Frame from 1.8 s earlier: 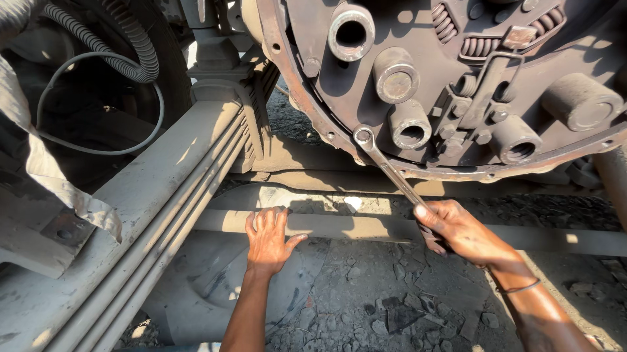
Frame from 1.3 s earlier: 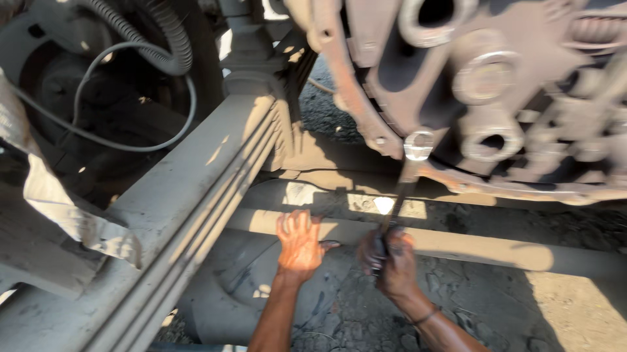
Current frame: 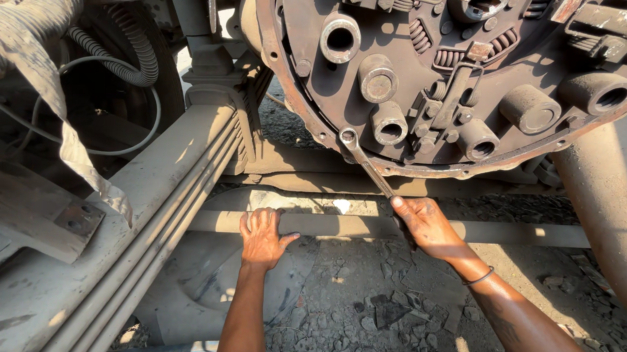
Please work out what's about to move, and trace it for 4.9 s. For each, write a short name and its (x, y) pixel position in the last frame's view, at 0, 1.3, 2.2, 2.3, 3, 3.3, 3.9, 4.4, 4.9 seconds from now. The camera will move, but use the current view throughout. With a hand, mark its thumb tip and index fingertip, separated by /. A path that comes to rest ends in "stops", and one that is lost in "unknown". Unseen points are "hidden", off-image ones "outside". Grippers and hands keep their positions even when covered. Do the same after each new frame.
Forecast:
long metal ring wrench: (380, 184) (336, 188) (273, 137) (273, 136) (278, 132) (272, 124) (261, 112) (240, 126) (328, 174)
left hand: (309, 228)/(281, 201) (295, 248)/(284, 217) (243, 133)/(230, 128) (269, 108)/(222, 75) (303, 71)/(260, 17) (313, 72)/(272, 12) (306, 53)/outside (282, 56)/(225, 17) (302, 113)/(291, 110)
right hand: (394, 198)/(415, 221) (310, 219)/(321, 233) (267, 143)/(253, 178) (265, 141)/(253, 179) (347, 220)/(323, 183) (262, 146)/(246, 131) (212, 110)/(210, 95) (227, 140)/(214, 131) (337, 190)/(332, 211)

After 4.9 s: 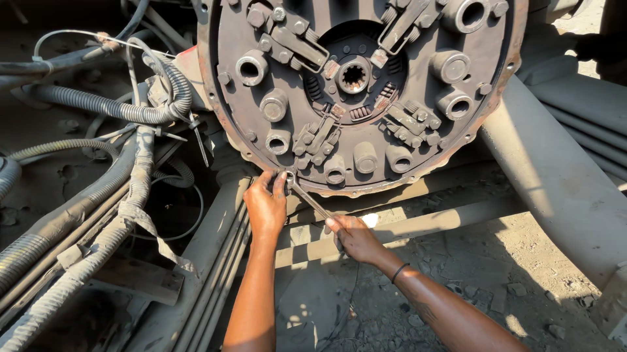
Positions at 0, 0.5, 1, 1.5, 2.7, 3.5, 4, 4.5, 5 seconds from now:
long metal ring wrench: (315, 207) (311, 216) (322, 206) (325, 203) (328, 193) (331, 199) (306, 217) (333, 196) (308, 213)
left hand: (283, 174)/(277, 173) (278, 175)/(271, 171) (275, 178)/(269, 178) (274, 180)/(259, 185) (286, 180)/(275, 173) (282, 183)/(267, 180) (289, 180)/(277, 169) (287, 174)/(275, 170) (291, 178)/(274, 179)
right hand: (325, 216)/(330, 231) (318, 223)/(318, 230) (336, 214)/(344, 229) (334, 217)/(348, 212) (347, 198)/(358, 204) (361, 213)/(367, 217) (312, 227)/(316, 246) (346, 218)/(352, 215) (298, 237)/(307, 242)

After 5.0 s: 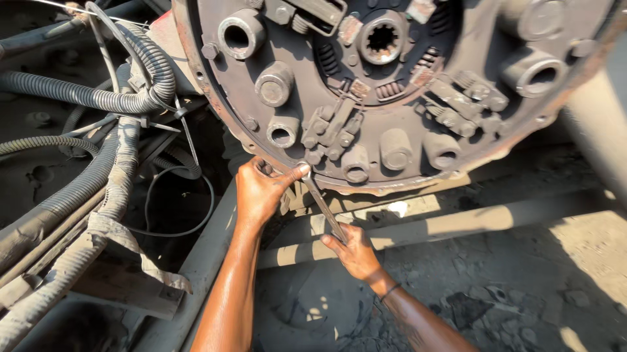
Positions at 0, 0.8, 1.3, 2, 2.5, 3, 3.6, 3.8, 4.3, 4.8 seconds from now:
long metal ring wrench: (326, 210) (346, 197) (338, 206) (349, 192) (349, 195) (334, 199) (343, 208) (330, 206) (322, 210) (315, 207)
left hand: (306, 171)/(287, 171) (304, 169)/(290, 161) (308, 169)/(278, 172) (304, 169)/(293, 162) (302, 171)/(286, 171) (306, 167)/(285, 168) (303, 165)/(284, 164) (305, 165)/(287, 156) (303, 164)/(282, 160) (304, 165)/(284, 161)
right hand: (316, 236)/(326, 241) (358, 225)/(375, 232) (333, 240)/(336, 234) (367, 207)/(388, 218) (374, 235)/(375, 212) (342, 232)/(352, 225) (546, 199)/(505, 188) (324, 238)/(331, 237) (318, 227)/(308, 237) (295, 233)/(305, 232)

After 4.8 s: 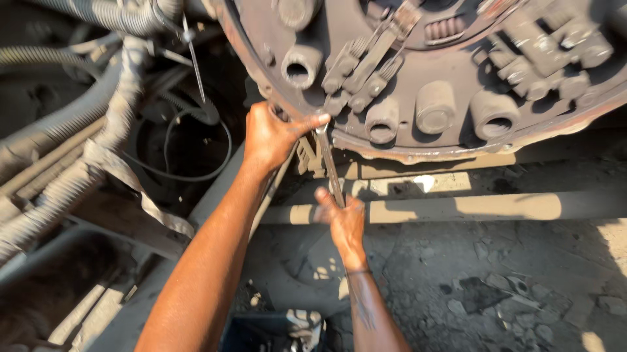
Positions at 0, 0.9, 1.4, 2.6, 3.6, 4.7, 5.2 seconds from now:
long metal ring wrench: (331, 168) (438, 177) (427, 180) (427, 195) (461, 197) (349, 179) (468, 195)
left hand: (325, 120)/(303, 114) (397, 136)/(357, 125) (387, 145)/(362, 132) (386, 150)/(359, 130) (346, 225)/(338, 204) (340, 203)/(324, 187) (406, 141)/(394, 130)
right hand: (306, 193)/(319, 193) (463, 194)/(478, 207) (437, 204)/(451, 214) (490, 194)/(490, 175) (442, 221)/(458, 243) (348, 181)/(347, 193) (455, 179)/(456, 181)

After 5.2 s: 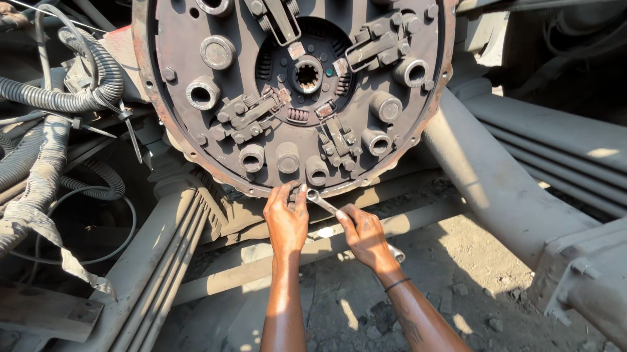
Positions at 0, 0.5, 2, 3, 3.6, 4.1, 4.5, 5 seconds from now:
long metal ring wrench: (353, 223) (357, 227) (359, 217) (334, 229) (332, 223) (367, 198) (369, 187) (311, 231)
left hand: (303, 189)/(294, 183) (306, 197)/(294, 184) (288, 196)/(279, 187) (301, 195)/(280, 194) (304, 192)/(284, 193) (306, 193)/(283, 194) (307, 189)/(283, 195) (307, 193)/(282, 200)
right hand: (342, 213)/(343, 215) (357, 218)/(353, 227) (338, 206)/(345, 211) (314, 208)/(324, 224) (319, 203)/(330, 214) (332, 199)/(353, 197) (344, 193)/(378, 185) (313, 233)/(311, 260)

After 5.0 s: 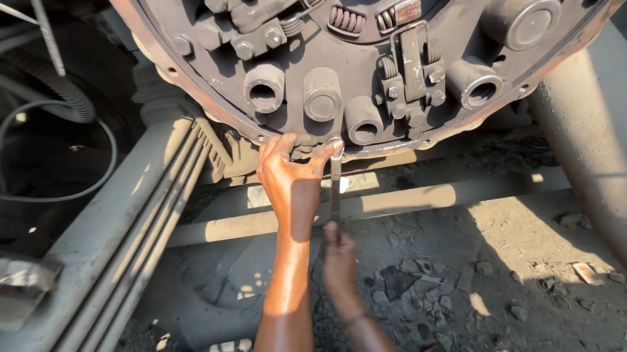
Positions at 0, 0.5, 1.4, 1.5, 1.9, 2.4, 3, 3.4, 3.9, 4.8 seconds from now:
long metal ring wrench: (335, 196) (365, 191) (349, 193) (323, 193) (343, 195) (374, 175) (372, 179) (351, 180) (358, 191) (328, 189)
left hand: (337, 147)/(302, 151) (327, 146)/(299, 144) (337, 148)/(305, 148) (332, 148)/(298, 147) (320, 145)/(298, 141) (327, 142)/(306, 143) (307, 137)/(265, 119) (319, 141)/(254, 111) (318, 144)/(255, 118) (315, 141)/(260, 122)
right hand: (336, 197)/(329, 229) (375, 202)/(381, 220) (347, 217)/(352, 206) (306, 203)/(302, 221) (346, 205)/(357, 234) (380, 209)/(403, 214) (386, 221)/(387, 214) (353, 209)/(357, 204) (529, 151)/(480, 153) (342, 236)/(340, 221)

